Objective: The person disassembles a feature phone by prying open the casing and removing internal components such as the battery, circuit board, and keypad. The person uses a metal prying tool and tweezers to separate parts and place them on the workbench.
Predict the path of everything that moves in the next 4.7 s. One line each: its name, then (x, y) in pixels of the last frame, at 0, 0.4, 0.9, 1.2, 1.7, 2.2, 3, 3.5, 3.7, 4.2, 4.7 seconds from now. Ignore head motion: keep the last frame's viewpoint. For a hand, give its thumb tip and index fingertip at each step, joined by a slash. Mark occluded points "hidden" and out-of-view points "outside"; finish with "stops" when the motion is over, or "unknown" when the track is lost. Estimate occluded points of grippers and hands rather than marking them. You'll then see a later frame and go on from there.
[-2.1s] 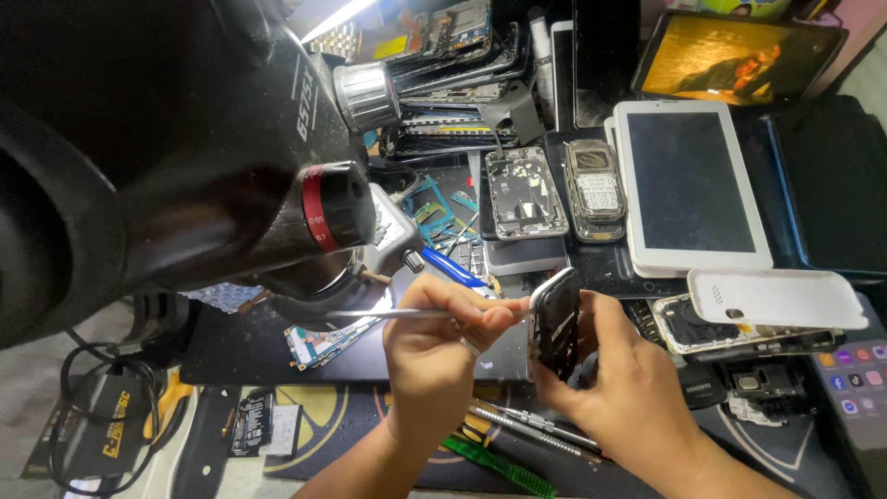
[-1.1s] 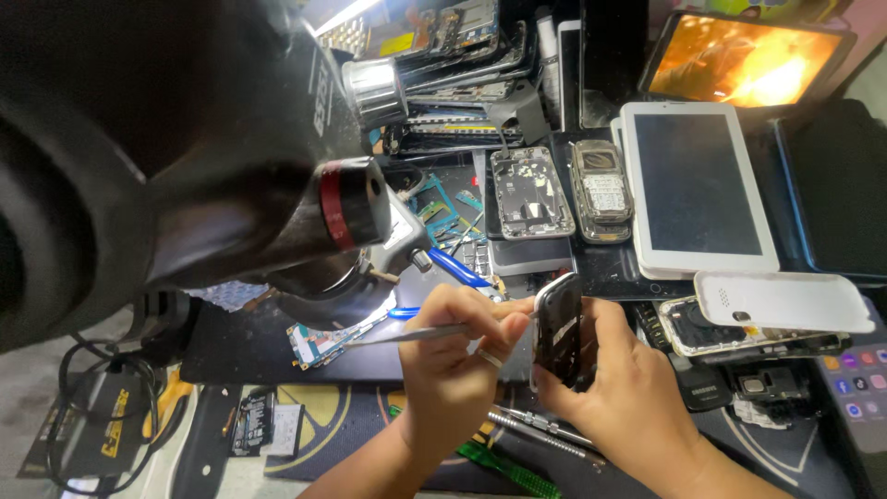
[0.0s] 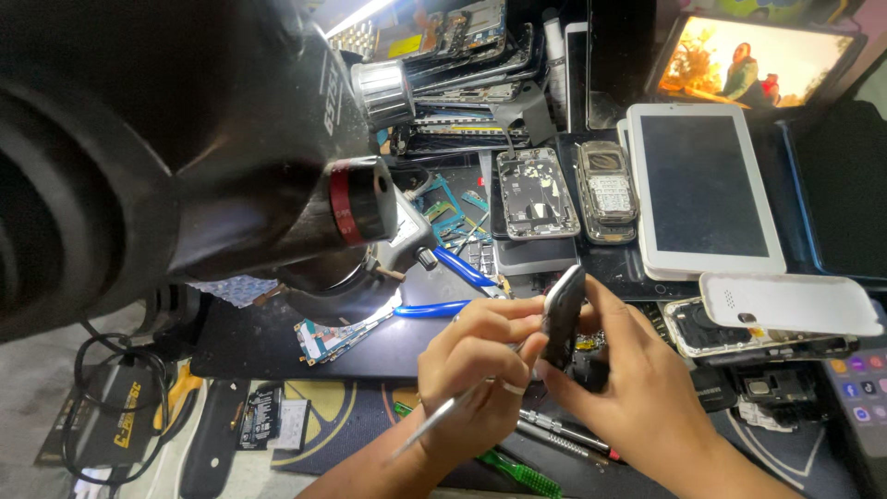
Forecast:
metal tweezers: (441, 414) (476, 451) (436, 447) (443, 434) (460, 418) (455, 357) (432, 373) (404, 344) (390, 334) (336, 390) (366, 412)
white phone front casing: (552, 313) (598, 318) (597, 325) (589, 323) (595, 324) (589, 310) (571, 304) (569, 310) (562, 307) (519, 335) (473, 363)
black phone rear housing: (565, 324) (608, 347) (605, 344) (596, 348) (597, 351) (586, 336) (595, 323) (638, 302) (652, 308) (620, 335) (559, 374)
small LCD screen: hidden hidden hidden hidden hidden hidden hidden (627, 287) (645, 288) (622, 301) (547, 341)
keypad circuit board: hidden hidden hidden hidden hidden hidden hidden (627, 349) (654, 355) (635, 372) (576, 404)
left hand: (540, 340)/(520, 360) (565, 366)/(545, 394) (559, 377)/(529, 391) (562, 367)/(533, 379) (560, 356)/(534, 380) (546, 328)/(527, 342) (535, 328)/(513, 344) (508, 311)/(493, 319) (498, 305)/(479, 311) (444, 349)/(421, 355) (430, 361)/(420, 370)
right hand: (548, 370)/(590, 275) (564, 360)/(600, 272) (562, 358)/(600, 273) (558, 369)/(589, 280) (558, 366)/(588, 282) (557, 359)/(582, 270) (569, 343)/(590, 272) (654, 276)/(617, 269) (672, 274)/(631, 259) (645, 282)/(605, 271) (561, 322)/(532, 323)

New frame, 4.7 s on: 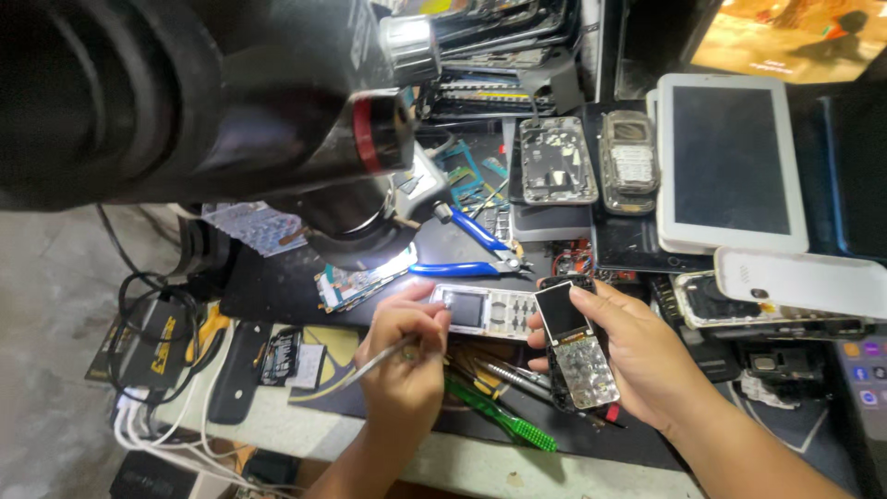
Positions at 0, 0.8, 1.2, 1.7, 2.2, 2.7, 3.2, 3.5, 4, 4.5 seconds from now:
metal tweezers: (380, 359) (553, 292) (544, 290) (537, 285) (581, 290) (583, 347) (564, 301) (496, 250) (496, 230) (516, 228)
white phone front casing: (485, 312) (503, 316) stops
black phone rear housing: (571, 342) (608, 310) (608, 314) (613, 316) (610, 315) (613, 309) (614, 312) (587, 312) (589, 327) (587, 323)
small LCD screen: (561, 309) (602, 288) (572, 323) (563, 316) (597, 308) (601, 329) (585, 306) (548, 268) stops
keypad circuit board: (585, 371) (611, 353) (612, 360) (608, 361) (609, 354) (616, 364) (614, 351) (596, 308) (596, 311) (592, 304)
left hand: (444, 317)/(434, 325) (593, 314)/(588, 262) (568, 336)/(551, 312) (555, 318)/(556, 301) (570, 314)/(586, 286) (553, 329)/(592, 324) (549, 318)/(567, 285) (546, 283)/(540, 257) (546, 275)/(540, 235) (558, 280)/(556, 240)
right hand: (578, 291)/(548, 291) (648, 256)/(587, 249) (654, 254)/(588, 251) (645, 262)/(588, 271) (646, 254)/(574, 256) (651, 249)/(587, 250) (639, 261)/(604, 231) (601, 293)/(571, 278) (594, 297)/(568, 286) (582, 309)/(563, 297)

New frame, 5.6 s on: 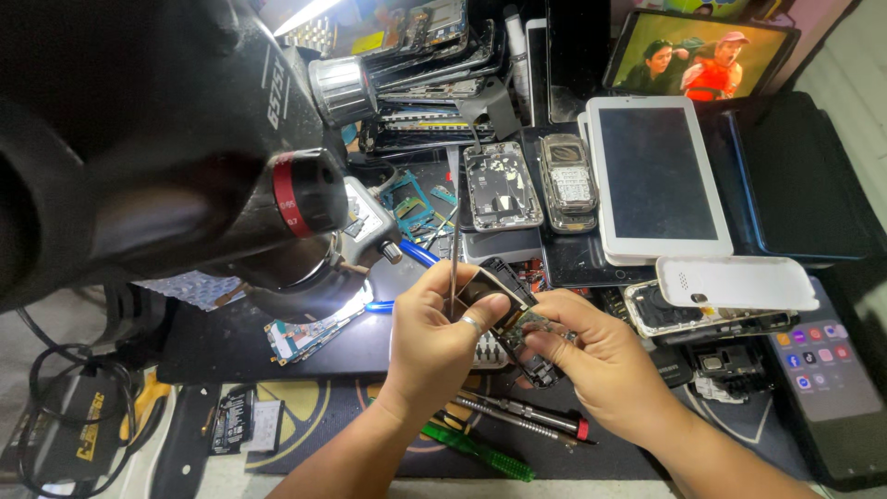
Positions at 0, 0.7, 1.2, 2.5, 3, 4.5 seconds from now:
metal tweezers: (455, 261) (467, 253) (455, 284) (427, 247) (438, 268) (535, 335)
black phone rear housing: (524, 320) (536, 313) (537, 293) (533, 315) (536, 298) (565, 365)
small LCD screen: (488, 298) (499, 294) (493, 305) (471, 293) (487, 297) (553, 361)
keypad circuit board: (534, 338) (546, 337) (551, 331) (504, 354) (528, 345) (517, 400)
left hand: (502, 301)/(492, 291) (495, 292)/(506, 278) (491, 310)/(498, 302) (454, 285)/(469, 277) (474, 288)/(479, 267) (535, 369)/(512, 360)
right hand: (532, 338)/(512, 323) (585, 288)/(523, 305) (564, 311)/(556, 292) (553, 330)/(563, 287) (561, 317)/(564, 289) (561, 331)/(543, 324)

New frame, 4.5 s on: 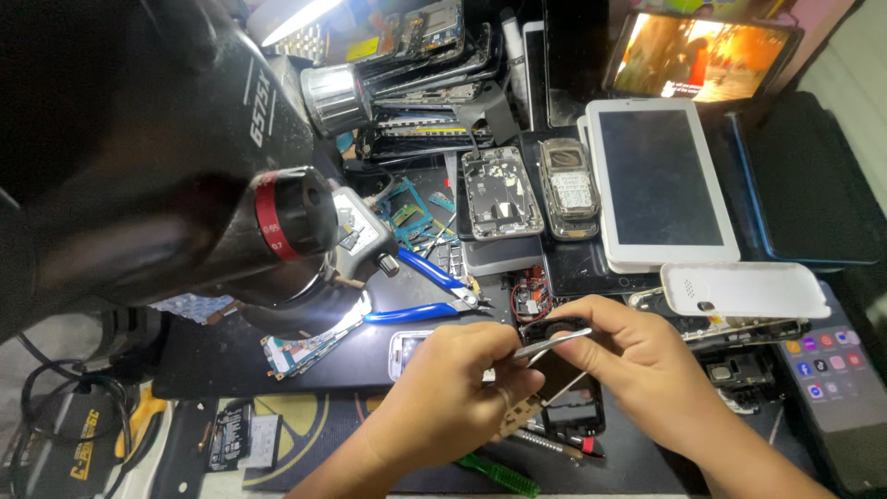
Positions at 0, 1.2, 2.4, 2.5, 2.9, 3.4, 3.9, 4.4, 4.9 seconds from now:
metal tweezers: (534, 348) (427, 287) hidden hidden outside outside outside hidden hidden
black phone rear housing: (565, 377) (639, 337) (727, 405) (877, 392) outside outside (727, 434) (596, 393) (498, 321)
small LCD screen: (552, 374) (490, 277) (576, 425) (639, 467) outside outside hidden hidden hidden
keypad circuit board: (516, 416) (478, 342) (512, 414) (572, 458) hidden hidden hidden hidden hidden
white phone back cover: (743, 291) (800, 322) (756, 455) (756, 455) (756, 455) (707, 450) (671, 437) (550, 385) (469, 357)
left hand: (534, 383)/(510, 374) (477, 306)/(470, 308) (537, 430)/(532, 403) (546, 460)/(582, 442) outside/(711, 489) outside/(678, 497) outside outside (472, 462)/(481, 455)
right hand: (561, 342)/(543, 334) (639, 277)/(608, 257) (752, 401)/(716, 377) outside/(881, 335) outside (872, 356)/(841, 332) (697, 479)/(716, 405) (598, 436)/(595, 364) (486, 332)/(481, 275)

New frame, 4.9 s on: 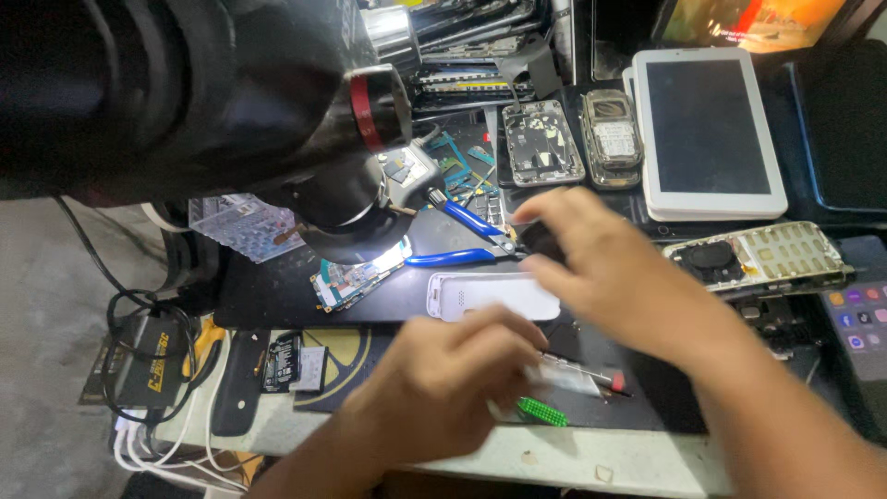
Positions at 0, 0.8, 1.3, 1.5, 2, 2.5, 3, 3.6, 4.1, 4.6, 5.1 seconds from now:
metal tweezers: hidden (484, 253) (491, 225) (489, 220) (496, 224) (527, 310) (533, 325) (491, 332) (477, 290) (499, 271) (499, 271)
black phone rear housing: (543, 243) (623, 348) (611, 353) stops
small LCD screen: hidden (557, 231) (560, 214) (554, 224) (514, 253) (560, 286) (560, 296) (523, 300) (509, 271) (502, 272) (506, 297)
keypad circuit board: hidden (531, 276) (563, 282) (571, 282) (574, 279) (615, 248) (611, 258) (573, 300) (582, 294) (611, 249) (575, 260)
left hand: (512, 380)/(523, 369) (544, 258)/(523, 250) (553, 243)/(545, 235) (543, 244)/(535, 243) (551, 259)/(545, 253) (564, 300)/(563, 285) (533, 310)/(573, 280) (569, 307)/(552, 297) (548, 269)/(541, 268) (499, 288)/(528, 240) (506, 287)/(496, 271)
right hand: (524, 265)/(521, 209) (587, 348)/(579, 307) (578, 280)/(573, 230) (583, 285)/(571, 245) (571, 302)/(568, 281) (629, 262)/(625, 240) (624, 268)/(619, 243) (579, 308)/(583, 288) (597, 321)/(590, 287) (636, 265)/(619, 237) (601, 264)/(590, 224)

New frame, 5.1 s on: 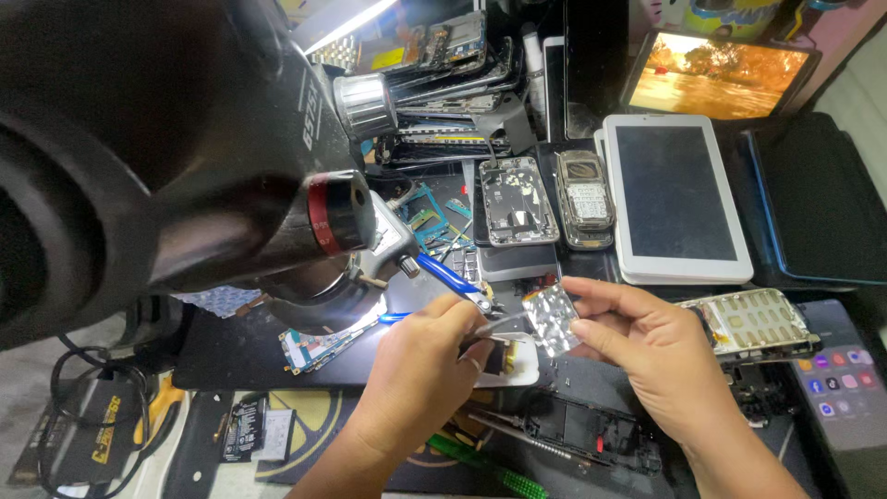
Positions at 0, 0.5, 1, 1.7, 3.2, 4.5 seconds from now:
metal tweezers: (478, 331) (532, 362) (530, 358) (515, 364) (528, 402) (552, 419)
left hand: (486, 347)/(476, 332) (526, 375)/(538, 297) (544, 367)/(543, 305) (532, 363)/(551, 341) (536, 368)/(539, 350) (535, 388)/(544, 357)
right hand: (579, 326)/(567, 284) (573, 344)/(566, 292) (587, 314)/(560, 287) (570, 328)/(558, 293) (563, 330)/(551, 297) (569, 329)/(551, 298)

